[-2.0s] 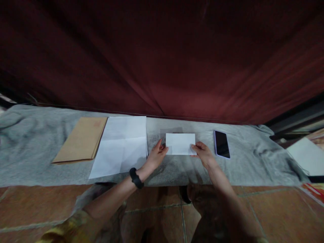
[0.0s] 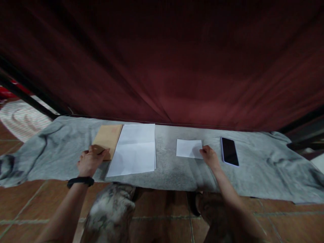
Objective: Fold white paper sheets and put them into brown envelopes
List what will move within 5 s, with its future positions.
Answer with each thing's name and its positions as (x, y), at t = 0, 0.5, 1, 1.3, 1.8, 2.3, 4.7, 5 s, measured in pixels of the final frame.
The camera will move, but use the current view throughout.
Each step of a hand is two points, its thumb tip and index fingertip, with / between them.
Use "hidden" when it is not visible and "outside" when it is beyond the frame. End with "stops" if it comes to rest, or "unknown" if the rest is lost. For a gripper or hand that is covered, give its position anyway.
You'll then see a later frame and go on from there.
small folded white paper: (189, 148) (190, 149) (190, 148) (189, 148) (189, 145) (187, 155) (184, 154) (188, 152)
brown envelope: (107, 141) (107, 141) (107, 141) (107, 141) (107, 141) (107, 141) hidden (124, 133)
left hand: (109, 150)/(94, 150) (152, 150)/(152, 141) (183, 169)/(180, 155) (179, 163)/(181, 155) (177, 158)/(182, 151) (176, 149)/(177, 154) unknown
right hand: (202, 151)/(201, 151) (184, 154)/(184, 145) (187, 156)/(189, 147) (188, 158)/(192, 148) (191, 157)/(184, 152) (192, 146)/(188, 142) (198, 156)/(191, 152) (177, 155)/(173, 152)

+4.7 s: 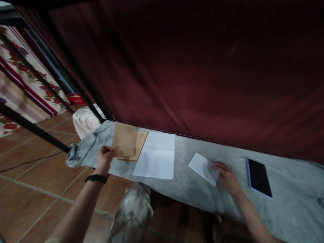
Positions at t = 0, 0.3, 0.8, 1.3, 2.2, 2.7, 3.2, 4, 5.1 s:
brown envelope: hidden (155, 138) (180, 149) (179, 152) (182, 170) (180, 165) (184, 173) (172, 154) (171, 154)
right hand: (219, 173)/(211, 167) (197, 167)/(193, 163) (192, 166)/(189, 164) (195, 167)/(192, 163) (195, 180)/(192, 177) (208, 167)/(203, 166) (195, 179)/(193, 172) (211, 171)/(218, 172) (213, 166)/(209, 165)

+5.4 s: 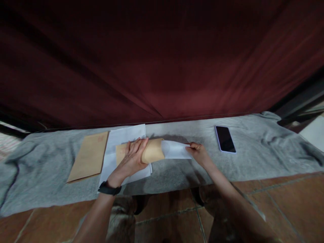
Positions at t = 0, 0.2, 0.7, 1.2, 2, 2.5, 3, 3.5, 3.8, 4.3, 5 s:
brown envelope: (140, 153) (144, 153) (148, 153) (151, 153) (166, 133) (170, 136) (167, 140) stops
left hand: (145, 161)/(147, 139) (148, 162)/(151, 140) (153, 163)/(156, 141) (155, 163)/(159, 141) (163, 151)/(154, 139) (174, 157)/(164, 144) (163, 161)/(161, 147) (160, 161)/(161, 149) (163, 161)/(163, 153) (163, 161)/(166, 160) (161, 158)/(164, 153)
right hand: (186, 148)/(188, 153) (183, 149)/(185, 154) (176, 150)/(173, 154) (174, 152)/(171, 150) (182, 147)/(183, 145) (177, 152)/(178, 150) (179, 156)/(177, 147) (176, 157)/(172, 151) (176, 158)/(172, 152) (178, 157)/(174, 154) (168, 166)/(164, 155)

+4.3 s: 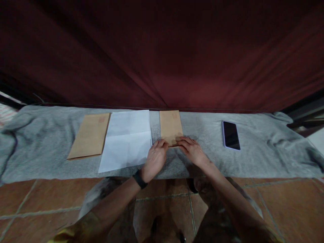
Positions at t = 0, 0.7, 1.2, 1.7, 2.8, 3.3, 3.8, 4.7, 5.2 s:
brown envelope: (171, 128) (172, 128) (171, 129) (171, 129) (172, 129) (172, 127) (184, 121) (189, 130) (200, 134)
left hand: (165, 149)/(168, 148) (163, 146)/(167, 142) (168, 156)/(171, 147) (167, 157)/(171, 147) (165, 148)/(164, 140) (171, 145)/(169, 136) (173, 139)/(172, 135) (182, 149)/(181, 139) (195, 150)/(193, 138)
right hand: (181, 147)/(177, 144) (170, 155)/(167, 144) (174, 158)/(171, 144) (182, 156)/(183, 142) (173, 160)/(175, 146) (174, 154)/(174, 144) (190, 138)/(186, 140) (198, 148)/(197, 151) (213, 149)/(212, 151)

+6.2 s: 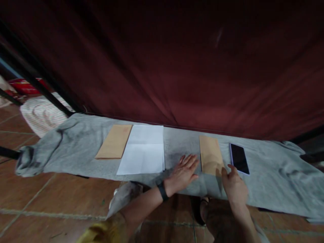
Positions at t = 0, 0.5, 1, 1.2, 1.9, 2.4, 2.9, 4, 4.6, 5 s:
creased white paper sheet: (144, 148) (144, 148) (143, 148) (144, 148) (157, 150) (179, 133) (175, 155) (177, 144) (176, 154) (177, 148)
left hand: (198, 177)/(199, 163) (137, 169)/(134, 159) (132, 170)/(132, 159) (130, 168)/(130, 159) (137, 145)/(139, 143) (164, 132)/(166, 133) (152, 172)/(173, 167) (163, 151)/(161, 155) (163, 169)/(170, 162) (164, 155)/(166, 154)
right hand: (222, 169)/(226, 166) (171, 152)/(170, 151) (158, 147)/(161, 149) (160, 147)/(160, 149) (175, 149)/(180, 149) (202, 138)/(202, 133) (201, 177)/(186, 170) (193, 153)/(191, 154) (190, 169)/(185, 165) unknown

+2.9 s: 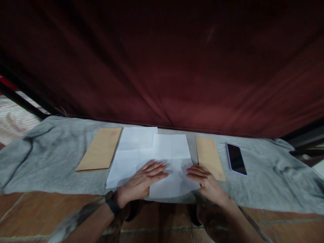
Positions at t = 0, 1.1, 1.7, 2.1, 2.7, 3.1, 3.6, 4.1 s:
creased white paper sheet: (172, 163) (174, 150) (173, 161) (174, 153) (173, 147) stops
left hand: (146, 183)/(170, 176) (159, 158)/(156, 162) (158, 178)/(167, 170) (160, 162)/(162, 160) (158, 146)/(155, 147) (158, 145)/(155, 146) stops
right hand: (201, 184)/(184, 177) (191, 158)/(189, 159) (189, 176)/(183, 171) unknown

